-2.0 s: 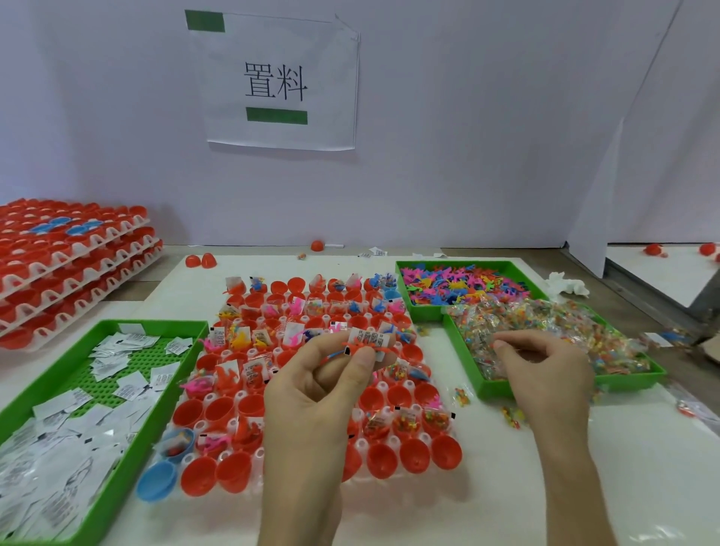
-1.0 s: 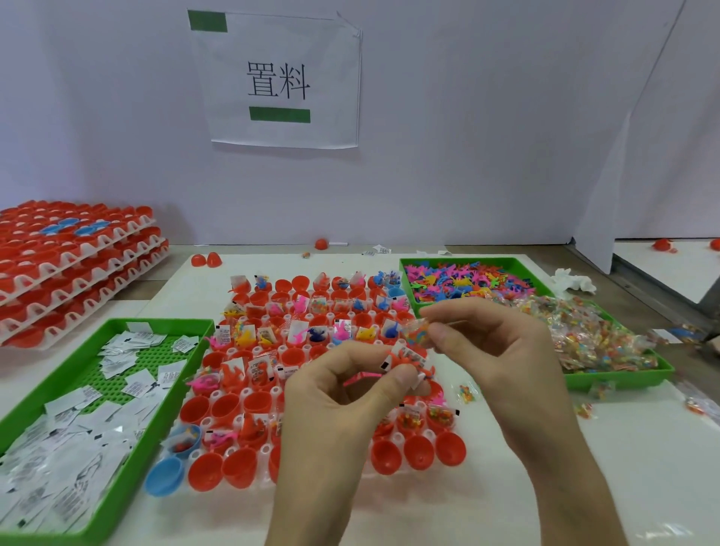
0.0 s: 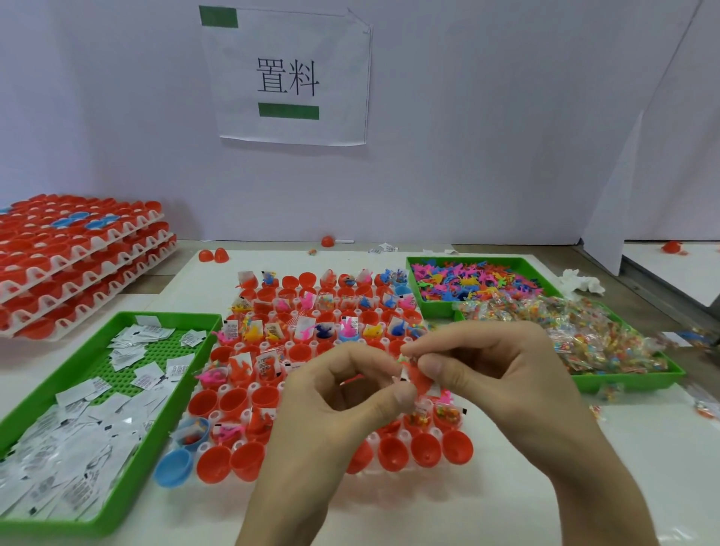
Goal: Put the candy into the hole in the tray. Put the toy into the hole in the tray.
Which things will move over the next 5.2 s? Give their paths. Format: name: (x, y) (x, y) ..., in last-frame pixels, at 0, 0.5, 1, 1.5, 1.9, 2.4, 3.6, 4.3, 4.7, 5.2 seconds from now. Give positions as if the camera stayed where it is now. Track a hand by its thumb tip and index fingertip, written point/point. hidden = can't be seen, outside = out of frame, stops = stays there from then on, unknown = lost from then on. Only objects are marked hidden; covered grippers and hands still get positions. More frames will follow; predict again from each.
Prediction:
white sachet with red toy: (412, 374) (375, 358) (317, 331) (253, 301) (304, 256) (285, 271) (286, 280) stops
clear candy packet: (409, 358) (375, 354) (311, 327) (250, 300) (303, 256) (284, 270) (285, 280) stops
left hand: (435, 392)/(407, 376) (386, 376)/(382, 356) (331, 345)/(320, 331) (229, 355)/(219, 336) (161, 398)/(162, 372) (162, 405)/(169, 388) (159, 402)/(169, 389) (159, 405)/(165, 399) (153, 399)/(157, 392) (119, 380)/(130, 345)
right hand: (420, 364)/(403, 344) (386, 360)/(383, 330) (331, 336)/(325, 314) (262, 303)/(253, 297) (305, 252)/(300, 250) (287, 264)/(283, 261) (288, 272)/(282, 276) (357, 223)/(353, 226) (455, 287)/(455, 284) (466, 253)/(464, 249)

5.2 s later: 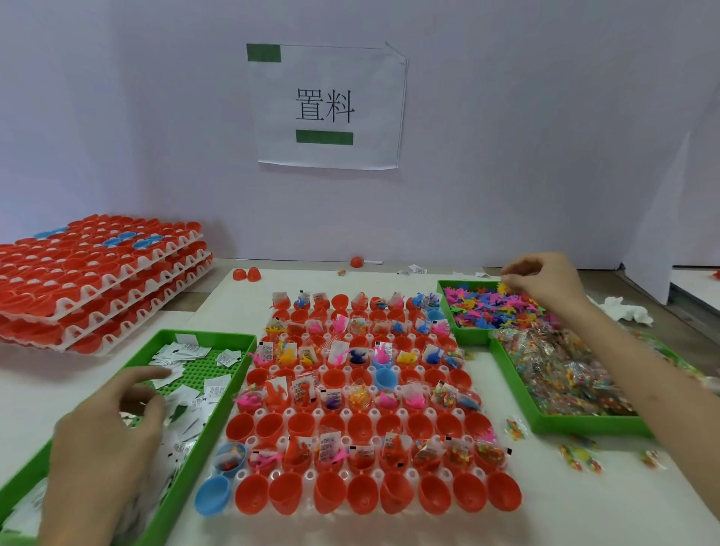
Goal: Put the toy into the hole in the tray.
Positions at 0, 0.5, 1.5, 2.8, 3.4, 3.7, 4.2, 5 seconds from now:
small yellow toy: (503, 288) (466, 281) (432, 360) (466, 376) (461, 376) (441, 377) (384, 368) (342, 275)
white printed sachet: hidden (247, 336) (421, 354) (467, 370) (456, 373) (437, 376) (380, 362) (338, 275)
clear candy packet: hidden hidden hidden (531, 357) (469, 351) (444, 369) (388, 382) (336, 276)
left hand: (161, 400)/(174, 366) (231, 318)/(226, 318) (434, 360)/(410, 339) (489, 377)/(438, 335) (484, 392)/(439, 370) (437, 388)/(415, 348) (400, 392)/(378, 357) (291, 374)/(299, 370)
right hand: (503, 279)/(501, 275) (491, 284)/(459, 254) (429, 362)/(432, 352) (527, 332)/(544, 326) (461, 349)/(462, 340) (431, 383)/(445, 356) (399, 382)/(384, 348) (341, 270)/(342, 267)

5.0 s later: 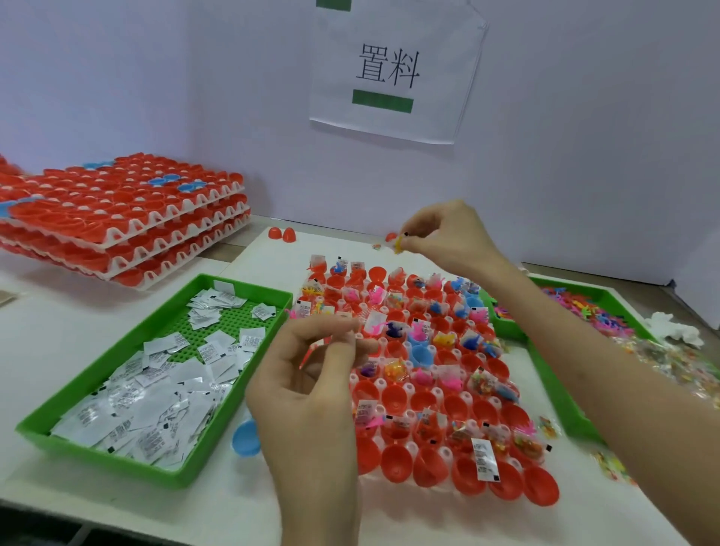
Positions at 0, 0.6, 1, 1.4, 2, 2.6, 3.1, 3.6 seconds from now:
small yellow toy: (398, 243) (376, 272) (378, 275) (377, 274) (377, 274) (384, 276) stops
white printed sachet: (394, 243) (376, 270) (378, 273) (377, 272) (377, 272) (385, 273) stops
clear candy packet: (391, 243) (376, 274) (378, 276) (377, 275) (376, 277) (384, 279) stops
left hand: (344, 333)/(363, 329) (303, 337)/(312, 331) (301, 337)/(310, 331) (299, 338)/(308, 333) (352, 224)/(369, 223) (326, 248)/(346, 250) (209, 358)/(224, 346) (219, 356)/(226, 345)
right hand: (392, 240)/(394, 236) (376, 264)/(373, 265) (377, 265)/(376, 267) (375, 269)/(374, 268) (377, 264)/(370, 268) (396, 236)/(393, 236) (500, 480)/(499, 457) (480, 474)/(490, 457)

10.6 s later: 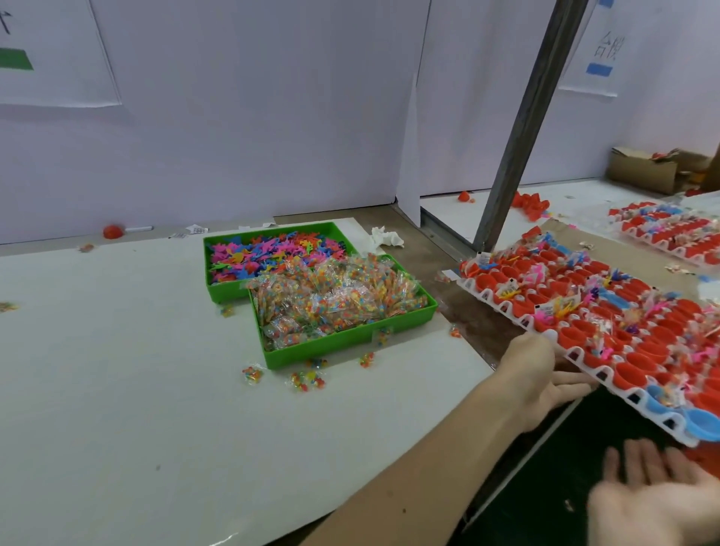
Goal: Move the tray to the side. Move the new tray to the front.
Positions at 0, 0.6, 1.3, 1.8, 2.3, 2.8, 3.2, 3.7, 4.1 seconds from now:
right hand: (658, 449)/(655, 420) (637, 371)/(616, 367) unknown

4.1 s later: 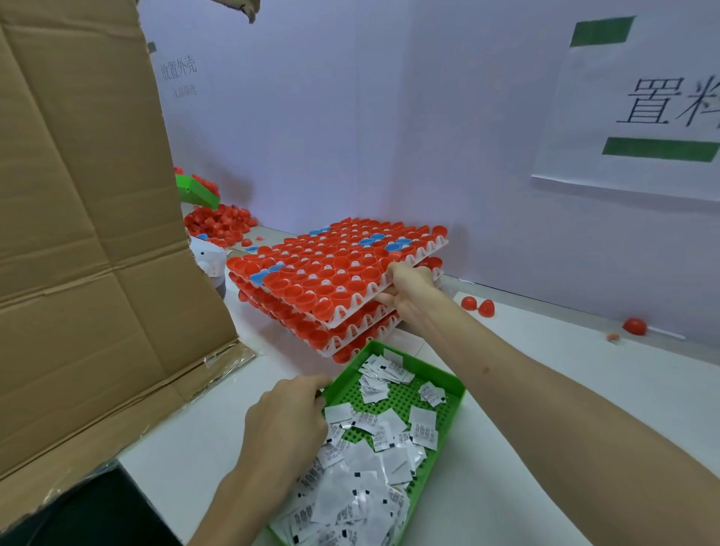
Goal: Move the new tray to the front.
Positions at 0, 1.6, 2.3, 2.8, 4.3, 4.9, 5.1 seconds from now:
egg tray of empty red shells: (335, 259) hidden hidden hidden outside outside outside
green bin of white sachets: (366, 450) (345, 428) stops

